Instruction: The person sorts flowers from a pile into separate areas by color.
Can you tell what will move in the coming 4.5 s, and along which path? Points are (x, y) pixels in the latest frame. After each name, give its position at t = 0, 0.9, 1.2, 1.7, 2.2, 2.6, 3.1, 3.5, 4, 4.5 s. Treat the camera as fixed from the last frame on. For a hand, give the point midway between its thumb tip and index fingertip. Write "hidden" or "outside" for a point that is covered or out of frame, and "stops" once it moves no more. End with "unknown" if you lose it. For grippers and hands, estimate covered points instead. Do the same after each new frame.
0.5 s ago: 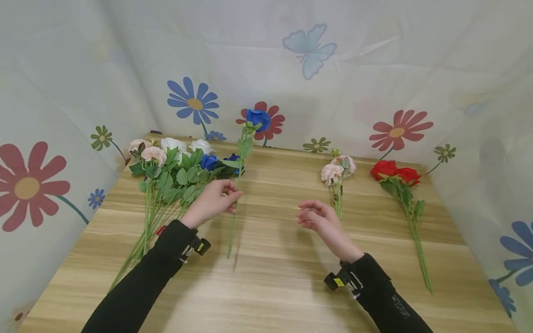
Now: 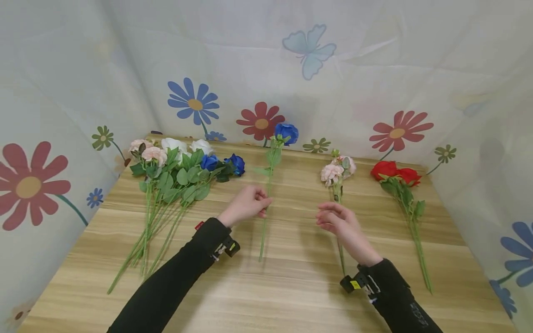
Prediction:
blue rose: (270, 180) (278, 194) stops
left hand: (274, 201) (282, 212) (281, 213) (280, 214) (266, 209) (242, 204) (214, 198) (195, 196) (178, 193) (165, 193)
right hand: (322, 209) (325, 209) (325, 210) (325, 210) (322, 210) (320, 206) (314, 202) (305, 198) (289, 198) (276, 202)

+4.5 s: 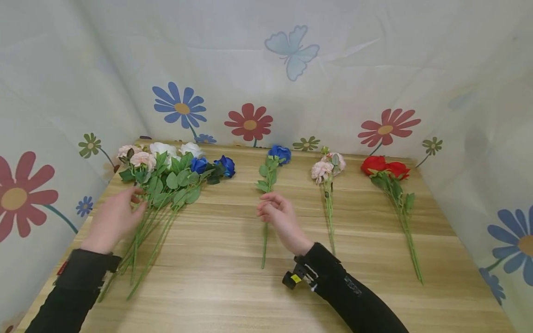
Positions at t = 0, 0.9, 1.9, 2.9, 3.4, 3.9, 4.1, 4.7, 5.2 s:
pink rose stem with leaves: (139, 186) (139, 186) (136, 198) (140, 186) (174, 180) (207, 180) (215, 182) (235, 182) (245, 185)
left hand: (153, 197) (147, 209) (143, 216) (156, 203) (190, 200) (221, 202) (230, 203) (250, 206) (259, 210)
right hand: (265, 201) (253, 209) (254, 212) (259, 216) (263, 220) (266, 224) (266, 225) (261, 237) (256, 246)

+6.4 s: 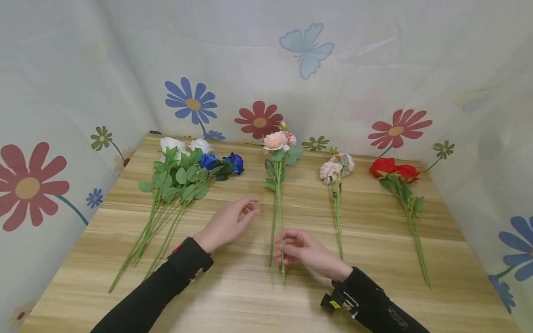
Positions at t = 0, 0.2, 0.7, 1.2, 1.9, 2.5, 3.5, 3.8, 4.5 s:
pink rose stem with leaves: (279, 188) (285, 187) (310, 184) (337, 182) (340, 188) (336, 187) (333, 189) (335, 190) (341, 192)
left hand: (263, 205) (257, 205) (237, 205) (223, 204) (222, 206) stops
right hand: (281, 244) (287, 242) (311, 239) (342, 233) (349, 241) (346, 242) (341, 240) (344, 241) (351, 241)

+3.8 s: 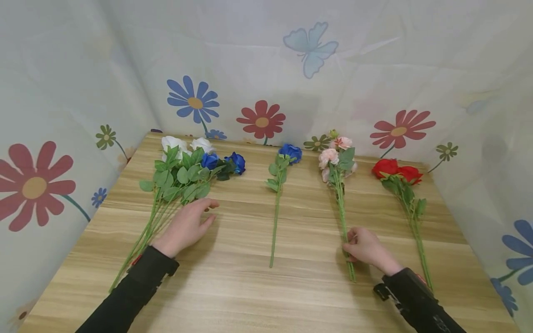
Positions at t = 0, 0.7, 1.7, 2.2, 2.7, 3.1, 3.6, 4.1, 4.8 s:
left hand: (223, 209) (222, 209) (217, 203) (195, 195) (177, 196) (175, 197) (170, 199) (166, 207) (165, 192)
right hand: (346, 242) (352, 242) (348, 220) (313, 208) (290, 201) (281, 202) (278, 203) (278, 205) (277, 208)

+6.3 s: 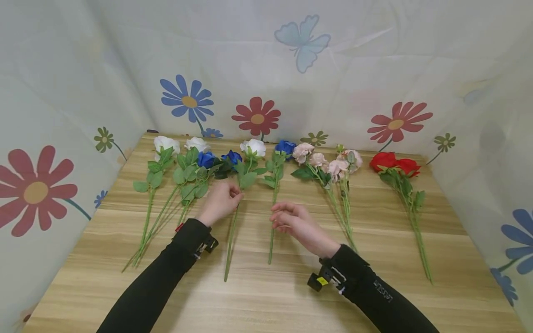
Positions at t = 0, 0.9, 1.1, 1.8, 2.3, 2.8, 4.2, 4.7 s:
bunch of white and blue roses: (180, 185) (180, 185) (176, 181) (161, 178) stops
left hand: (247, 195) (204, 192) (198, 194) (174, 190) (220, 207) (235, 215) (236, 196) (192, 188)
right hand: (277, 212) (275, 214) (276, 214) (281, 213) (282, 214) (281, 216) (283, 214) (300, 202)

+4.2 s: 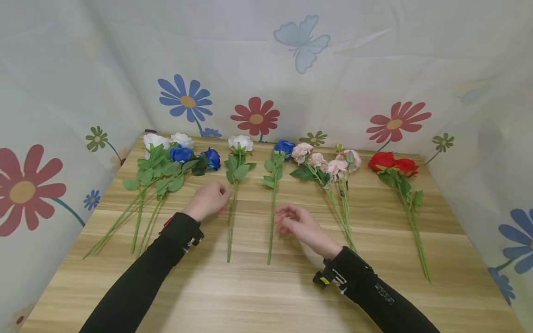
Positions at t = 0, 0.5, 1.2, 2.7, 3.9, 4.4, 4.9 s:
pink rose stem with leaves: (326, 192) (326, 192) (327, 191) (343, 191) stops
left hand: (235, 196) (191, 189) (171, 192) (172, 196) (173, 198) (173, 198) (169, 195)
right hand: (282, 215) (300, 202) (335, 203) (348, 205) (344, 210) (349, 209) (346, 202)

